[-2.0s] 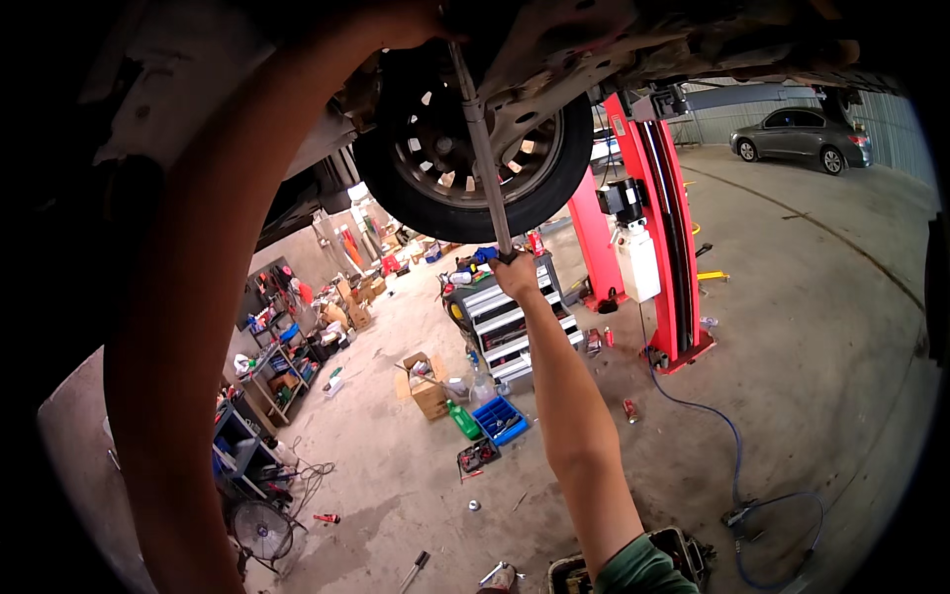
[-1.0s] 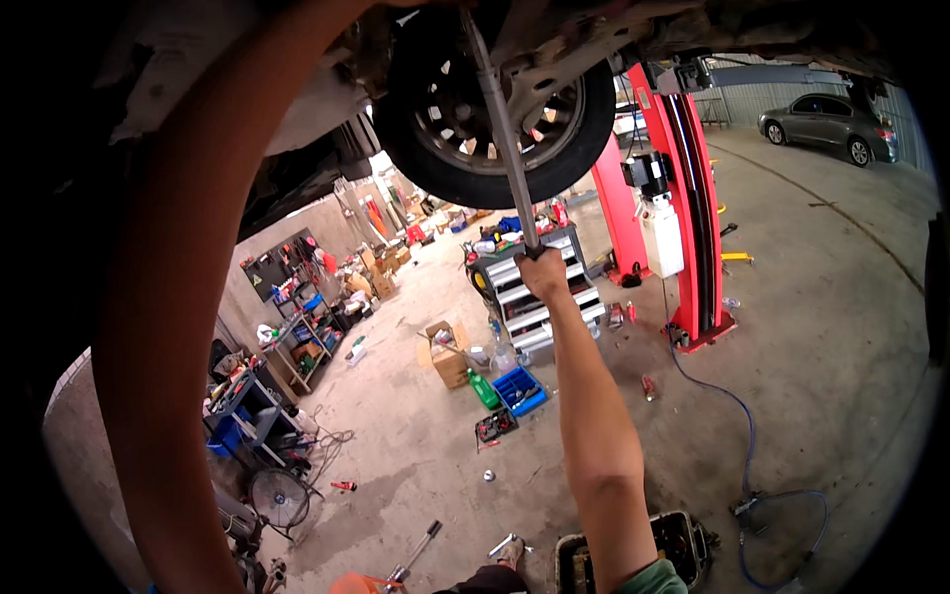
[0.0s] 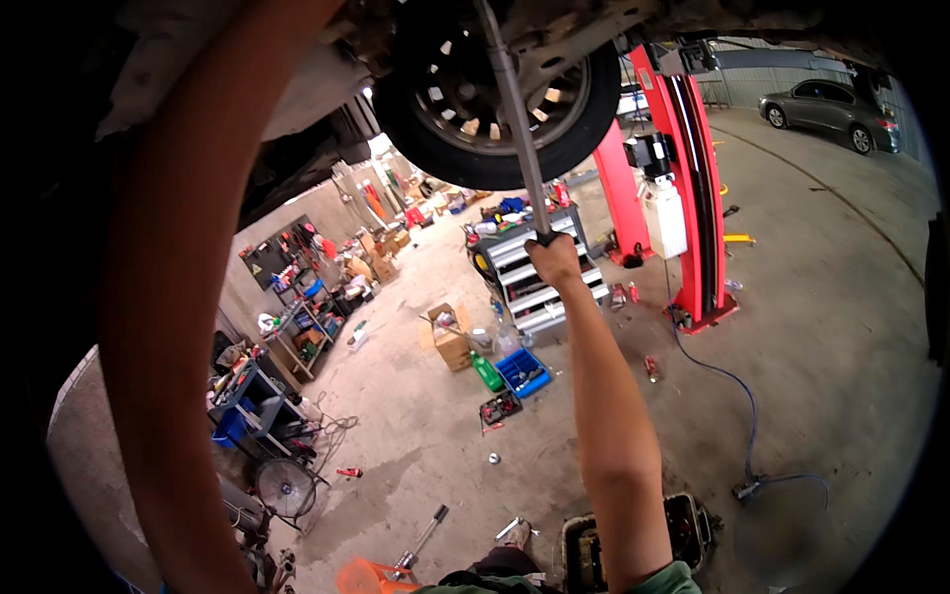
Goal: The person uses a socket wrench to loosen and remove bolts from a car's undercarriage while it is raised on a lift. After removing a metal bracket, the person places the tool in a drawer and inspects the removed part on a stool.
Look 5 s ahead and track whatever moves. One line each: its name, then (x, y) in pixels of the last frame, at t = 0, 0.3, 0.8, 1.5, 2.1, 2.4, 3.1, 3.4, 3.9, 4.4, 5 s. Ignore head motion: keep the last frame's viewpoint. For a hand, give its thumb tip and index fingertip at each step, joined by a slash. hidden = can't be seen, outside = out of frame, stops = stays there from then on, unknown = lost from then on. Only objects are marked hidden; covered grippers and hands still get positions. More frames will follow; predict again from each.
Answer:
long silver socket wrench with black grip: (518, 119) (504, 95) (478, 62) (486, 71) (498, 105) (497, 101) (474, 73) (471, 66) (480, 103) (492, 135) (474, 63)
left hand: outside outside outside outside (488, 71)/(461, 59) (495, 53)/(490, 60) (475, 55)/(472, 59) (465, 46)/(466, 50) (469, 19)/(481, 21) (469, 13)/(491, 37) (479, 29)/(473, 39)
right hand: (530, 242)/(542, 252) (525, 234)/(540, 241) (493, 187)/(513, 189) (486, 202)/(506, 207) (510, 241)/(518, 260) (508, 235)/(517, 255) (479, 188)/(499, 195) (474, 174)/(498, 176) (487, 254)/(509, 272) (504, 322)/(519, 303) (479, 165)/(495, 148)

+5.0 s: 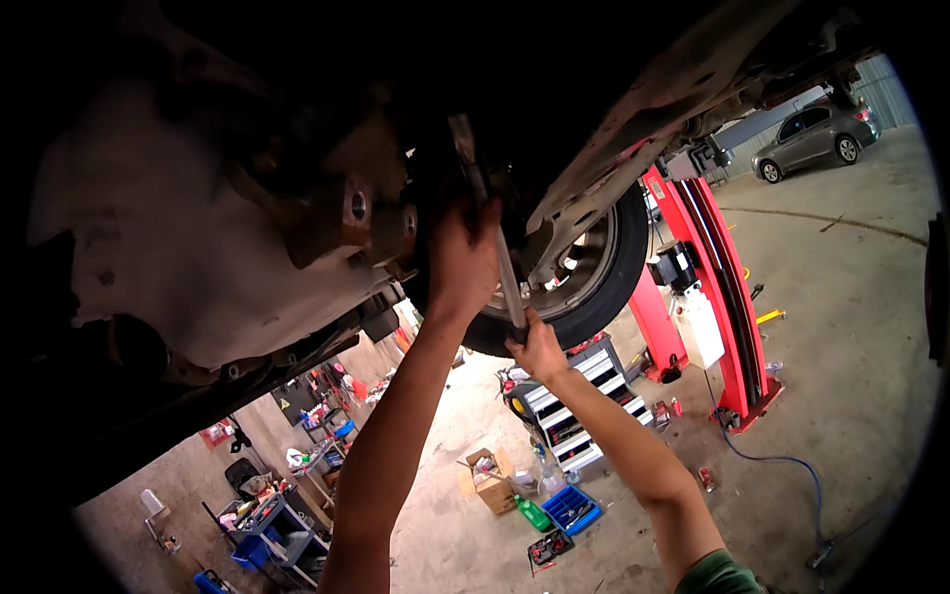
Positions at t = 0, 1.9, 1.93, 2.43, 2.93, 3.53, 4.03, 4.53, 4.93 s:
long silver socket wrench with black grip: (496, 230) (516, 302) (518, 301) (505, 254) (505, 244) (510, 267) (511, 301) (500, 281) (502, 287)
left hand: (500, 199)/(493, 210) (448, 185)/(472, 188) (445, 172)/(468, 174) (436, 125)/(457, 122) (439, 133)/(459, 132) (445, 134)/(460, 134) (493, 143)/(464, 94) (488, 92)/(464, 48) (475, 99)/(458, 67)
right hand: (512, 338)/(526, 317) (548, 452)/(562, 457) (548, 452)/(563, 456) (526, 392)/(537, 387) (515, 355)/(527, 344) (529, 396)/(539, 388) (525, 399)/(534, 398) (521, 400)/(529, 395) (526, 404)/(536, 400)

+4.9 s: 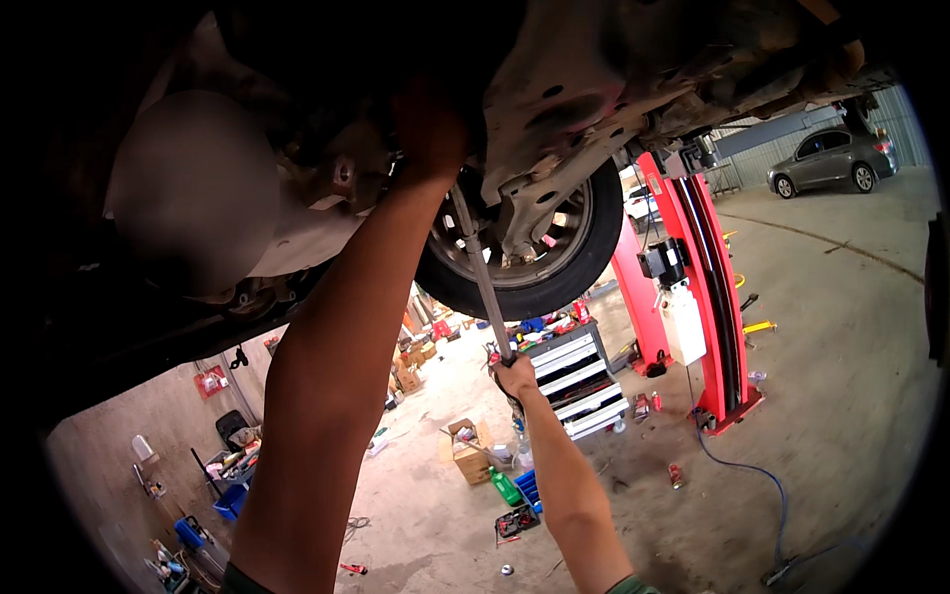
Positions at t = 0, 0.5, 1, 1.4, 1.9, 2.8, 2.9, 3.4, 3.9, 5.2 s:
long silver socket wrench with black grip: (473, 249) (476, 262) (480, 277) (483, 292) (488, 295) (481, 218) (483, 222) (497, 245) (510, 234) (491, 245)
left hand: (456, 93)/(443, 66) (455, 83)/(441, 51) (448, 84)/(444, 59) (450, 75)/(438, 52) (477, 180)/(441, 134) (467, 181)/(467, 182) (470, 185)/(470, 190) (455, 233)/(470, 249) (508, 355)/(527, 359) (515, 359)/(537, 378)
right hand: (494, 363)/(504, 361) (501, 399)/(511, 396) (501, 423)/(514, 421) (504, 441)/(519, 441) (510, 427)/(523, 429) (495, 325)/(506, 319) (496, 338)/(508, 334) (500, 381)/(514, 383) (507, 384)/(523, 375) (400, 97)/(400, 57)

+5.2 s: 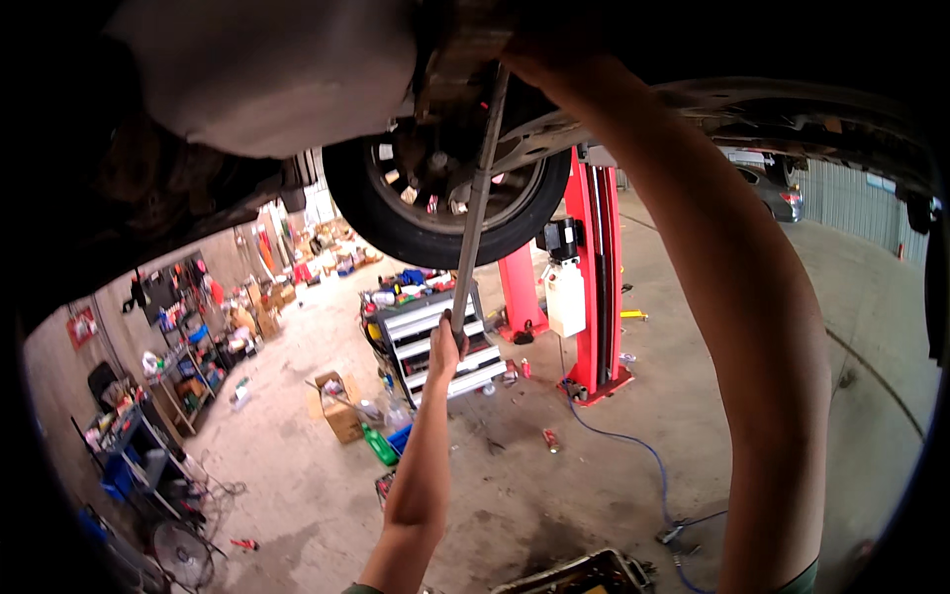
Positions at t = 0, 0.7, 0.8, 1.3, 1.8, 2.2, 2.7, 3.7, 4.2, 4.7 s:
long silver socket wrench with black grip: (481, 186) (483, 207) (477, 209) (491, 236) (492, 266) (529, 223) (487, 207) (441, 140) (464, 178) (461, 163)
left hand: (443, 313)/(464, 335) (443, 324)/(463, 343) (447, 327)/(464, 347) (457, 351)/(480, 378) (464, 367)/(488, 400) (485, 360)/(499, 387) (489, 374)/(479, 372) (460, 235)/(450, 203) (530, 64)/(544, 31) (530, 25)/outside
right hand: outside (459, 12)/outside (468, 13)/outside (496, 20)/outside (494, 13)/outside (498, 55)/outside (452, 301)/(473, 300) (415, 238)/(425, 243) (422, 286)/(429, 290) (416, 299)/(421, 308)

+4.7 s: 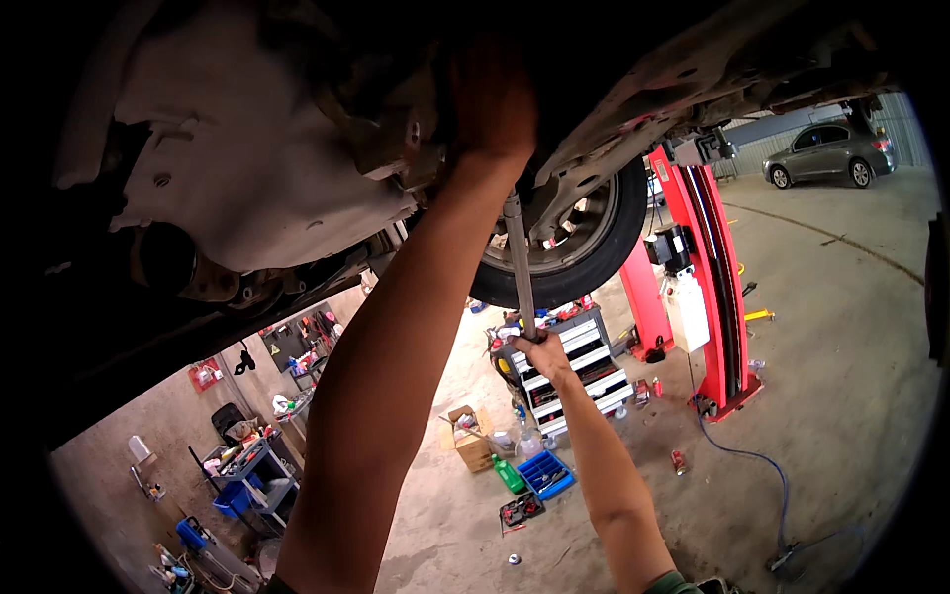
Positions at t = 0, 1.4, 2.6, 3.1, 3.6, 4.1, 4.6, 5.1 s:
long silver socket wrench with black grip: (514, 211) (519, 215) (522, 247) (516, 247) (510, 244) (515, 214) (528, 248) (510, 292)
left hand: (517, 61)/(506, 24) (516, 50)/(500, 20) (508, 30)/outside (508, 30)/(488, 0) (509, 43)/(491, 9) (520, 160)/(500, 147) (531, 191)/(518, 185) (477, 211)/(504, 237)
right hand: (511, 340)/(519, 347) (519, 349)/(528, 358) (520, 368)/(533, 375) (515, 372)/(528, 381) (524, 366)/(534, 372) (509, 355)/(519, 364) (514, 367)/(523, 377) (527, 391)/(537, 403)

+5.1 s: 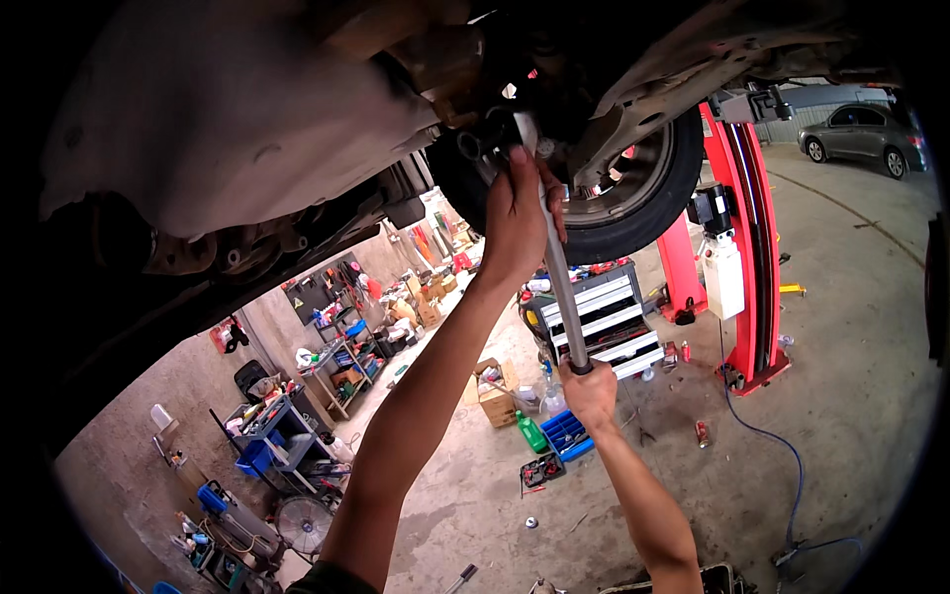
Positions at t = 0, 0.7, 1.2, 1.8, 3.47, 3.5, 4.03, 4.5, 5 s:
long silver socket wrench with black grip: (554, 248) (552, 239) (554, 201) (557, 259) (554, 236) (556, 235) (560, 241) (551, 243) (551, 235)
left hand: (520, 143)/(552, 179) (483, 120)/(544, 170) (551, 105)/(550, 166) (553, 108)/(550, 176) (555, 137)/(550, 174) (556, 136)/(551, 175) (560, 131)/(550, 167) (556, 132)/(548, 167) (436, 140)/(456, 122)
right hand: (564, 362)/(573, 375) (558, 356)/(577, 372) (556, 280)/(577, 285) (559, 409)/(580, 423) (559, 364)/(569, 376) (560, 364)/(570, 376) (566, 382)/(576, 398) (562, 388)/(569, 401) (557, 384)/(568, 398)

